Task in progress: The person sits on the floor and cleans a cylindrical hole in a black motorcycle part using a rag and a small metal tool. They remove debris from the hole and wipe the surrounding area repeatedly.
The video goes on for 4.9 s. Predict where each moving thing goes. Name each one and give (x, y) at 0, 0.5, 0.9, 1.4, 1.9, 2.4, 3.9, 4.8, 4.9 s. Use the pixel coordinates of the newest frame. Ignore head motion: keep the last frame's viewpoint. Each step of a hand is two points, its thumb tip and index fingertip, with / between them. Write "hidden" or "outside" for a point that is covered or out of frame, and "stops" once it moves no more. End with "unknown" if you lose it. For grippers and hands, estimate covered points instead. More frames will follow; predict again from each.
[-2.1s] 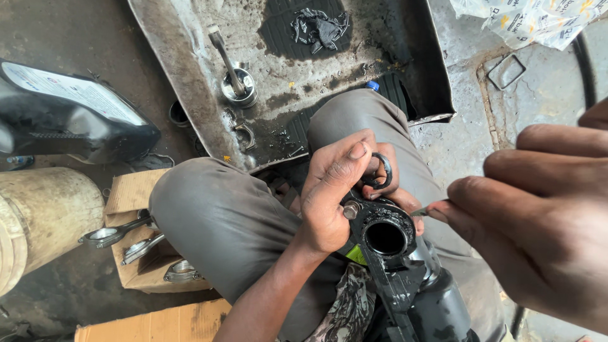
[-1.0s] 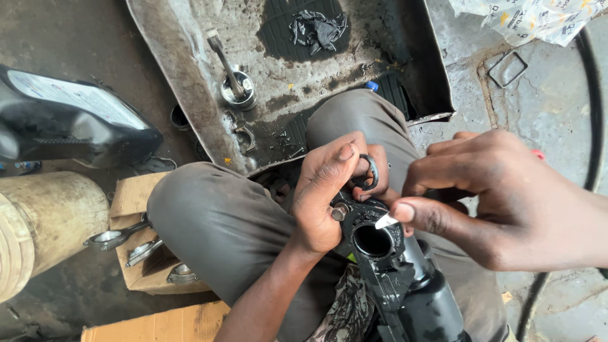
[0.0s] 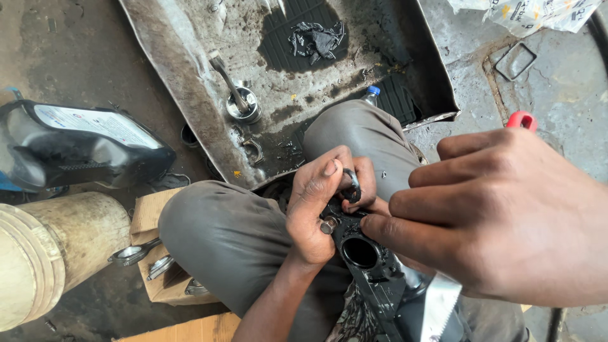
black plastic motorcycle part with round opening: (389, 288) (394, 285) (392, 279) (378, 272) (366, 277) (358, 280) (374, 277) stops
black rubber O-ring: (351, 186) (352, 184) (351, 189) (354, 195) (344, 186) (338, 178) stops
small knife with red handle: (465, 242) (485, 195) (531, 192) (512, 186) (520, 235) (525, 242) (494, 218) (469, 218) (460, 207)
left hand: (325, 162)/(335, 197) (324, 159)/(339, 188) (327, 164)/(337, 202) (330, 166)/(337, 211) (315, 161)/(326, 205) (307, 157)/(324, 198) (310, 160)/(321, 185) (313, 159)/(323, 187) (313, 160)/(326, 189)
right hand: (407, 258)/(380, 224) (438, 185)/(403, 166) (511, 171)/(515, 146) (540, 144)/(490, 170) (519, 241)/(508, 207) (535, 271)/(521, 241) (497, 236)/(493, 211) (518, 233)/(483, 234) (511, 200)/(476, 212)

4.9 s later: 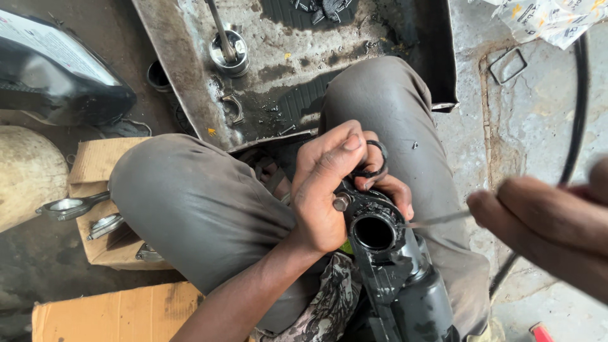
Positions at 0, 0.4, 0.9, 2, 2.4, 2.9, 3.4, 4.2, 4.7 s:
black plastic motorcycle part with round opening: (396, 274) (397, 271) (395, 279) (403, 274) (401, 273) (398, 272) (399, 271) (410, 278) (417, 281)
black rubber O-ring: (371, 159) (380, 159) (371, 173) (384, 163) (380, 161) (378, 160) (384, 158) (390, 164) (393, 165)
small knife with red handle: (477, 212) (517, 178) (500, 237) (500, 225) (493, 228) (488, 239) (488, 238) (487, 237) (494, 195)
left hand: (347, 134)/(351, 172) (359, 136)/(357, 171) (356, 149)/(355, 179) (364, 135)/(360, 182) (361, 134)/(359, 175) (360, 137)/(356, 170) (366, 138)/(360, 169) (375, 140)/(363, 173) (383, 144)/(371, 173)
right hand: (533, 211)/(496, 219) (503, 182)/(496, 193) (481, 235)/(467, 224) (484, 234)/(495, 206) (479, 242)/(490, 220) (510, 253)/(498, 244) (489, 239)/(478, 236) (471, 216)/(460, 190) (425, 245)/(424, 204)

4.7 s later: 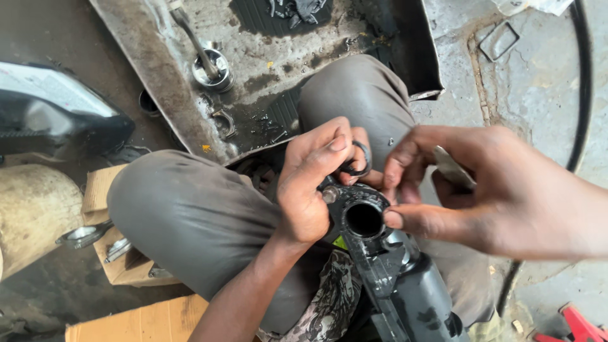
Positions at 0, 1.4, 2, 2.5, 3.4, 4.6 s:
black plastic motorcycle part with round opening: (389, 266) (365, 261) (370, 273) (357, 269) (368, 260) (368, 255)
black rubber O-ring: (354, 158) (340, 176) (348, 170) (336, 159) (340, 153) (338, 149)
small knife with red handle: (456, 173) (520, 209) (485, 216) (439, 225) (446, 158) (426, 229)
left hand: (339, 139)/(337, 168) (317, 157)/(321, 193) (322, 152)/(328, 187) (314, 143)/(321, 183) (323, 137)/(324, 172) (320, 137)/(326, 173)
right hand: (398, 230)/(394, 191) (526, 172)/(511, 165) (516, 214)/(509, 184) (440, 244)/(423, 217) (453, 184)/(443, 196) (435, 231)/(429, 210)

